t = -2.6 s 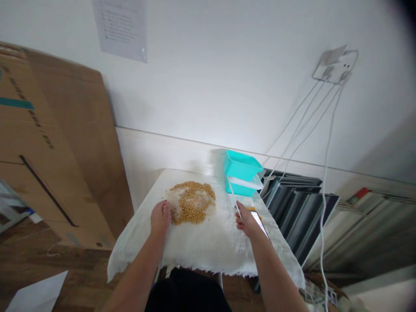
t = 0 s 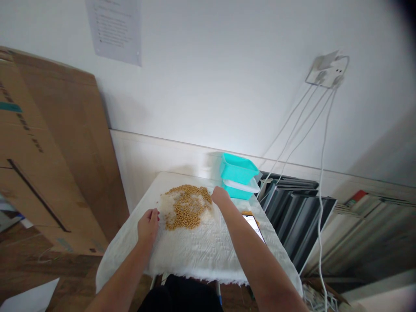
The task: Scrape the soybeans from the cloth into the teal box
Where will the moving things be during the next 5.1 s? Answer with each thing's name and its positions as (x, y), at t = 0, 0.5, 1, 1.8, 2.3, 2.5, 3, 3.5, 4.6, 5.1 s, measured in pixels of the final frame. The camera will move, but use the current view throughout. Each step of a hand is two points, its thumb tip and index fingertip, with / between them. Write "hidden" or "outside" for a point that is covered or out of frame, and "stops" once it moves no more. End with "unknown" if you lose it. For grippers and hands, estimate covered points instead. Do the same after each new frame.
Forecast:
translucent white toothed scraper: (216, 205) (208, 203) (212, 202) (214, 187) (198, 179) (199, 182) (199, 188) (200, 187) (175, 189) (162, 195)
left hand: (156, 209)/(159, 215) (157, 209)/(160, 216) (157, 209)/(160, 215) (152, 209)/(156, 214) (150, 209)/(154, 215) (151, 209)/(154, 215) (151, 209)/(155, 215) (151, 210)/(155, 215) (150, 210)/(154, 216) (135, 213)/(140, 217)

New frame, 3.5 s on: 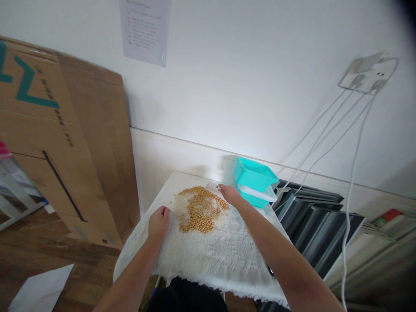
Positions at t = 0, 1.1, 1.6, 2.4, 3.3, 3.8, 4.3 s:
translucent white toothed scraper: (214, 190) (189, 190) (177, 195) (183, 199) (213, 209) (208, 214) (210, 216)
left hand: (166, 209)/(170, 215) (165, 209)/(169, 216) (151, 211)/(157, 215) (153, 210)/(159, 213) stops
right hand: (220, 190)/(217, 187) (198, 187)/(193, 187) (185, 191)/(178, 191) (194, 193)/(186, 193) (226, 207)/(216, 202) (221, 211)/(211, 211) (223, 216)/(213, 215)

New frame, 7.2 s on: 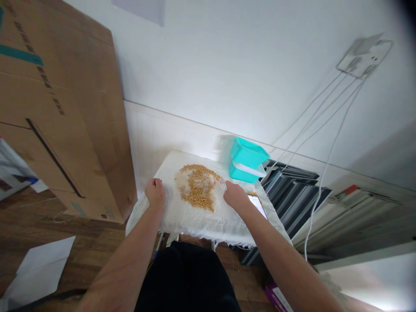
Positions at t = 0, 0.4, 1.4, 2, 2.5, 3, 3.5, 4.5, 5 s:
translucent white toothed scraper: hidden (212, 180) (197, 165) (195, 167) (198, 168) (201, 156) (198, 163) (201, 160) (197, 160)

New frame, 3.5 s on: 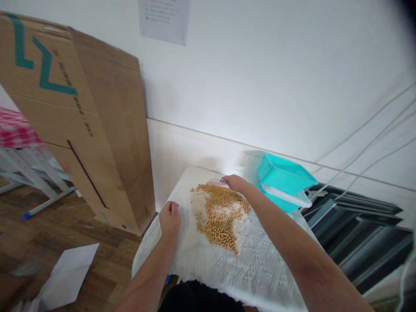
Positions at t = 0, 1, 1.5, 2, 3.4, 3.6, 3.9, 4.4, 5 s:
translucent white toothed scraper: (218, 183) (222, 180) (217, 179) (220, 184) (224, 181) (223, 184) (224, 184) (249, 180) (244, 191)
right hand: (226, 183)/(221, 184) (234, 181)/(228, 179) (228, 179)/(222, 179) (229, 185)/(224, 185) (235, 183)/(229, 182) (235, 185)/(229, 185) (235, 185)/(229, 184) (252, 190)/(250, 187) (247, 196)/(246, 195)

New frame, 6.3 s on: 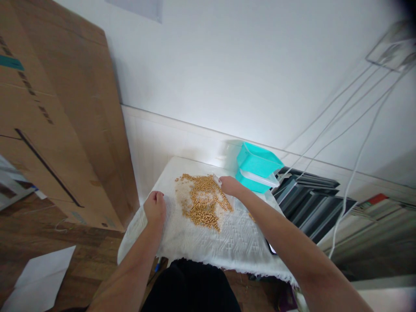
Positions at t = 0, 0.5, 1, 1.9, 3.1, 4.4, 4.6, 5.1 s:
translucent white toothed scraper: (218, 183) (217, 183) (215, 183) (212, 186) (214, 189) (219, 197) (226, 196) (209, 163)
right hand: (223, 186)/(221, 185) (222, 187)/(219, 187) (221, 189)/(217, 188) (218, 191)/(215, 191) (221, 191)/(218, 189) (226, 202)/(223, 200) (233, 193)/(230, 192) (218, 165)/(212, 163)

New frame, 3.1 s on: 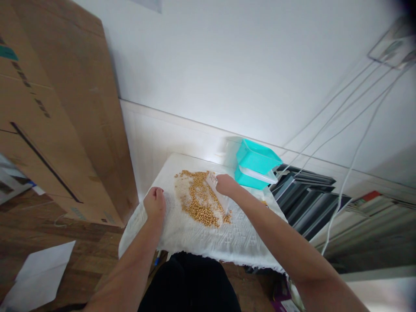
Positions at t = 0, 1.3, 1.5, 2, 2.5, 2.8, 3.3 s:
translucent white toothed scraper: (213, 185) (219, 193) (225, 192) (209, 160) (201, 170) (197, 172) (199, 175)
right hand: (220, 187)/(217, 185) (225, 197)/(222, 195) (232, 189)/(230, 188) (218, 161)/(212, 160) (209, 169)/(203, 168) (205, 171)/(198, 170) (207, 174)/(200, 175)

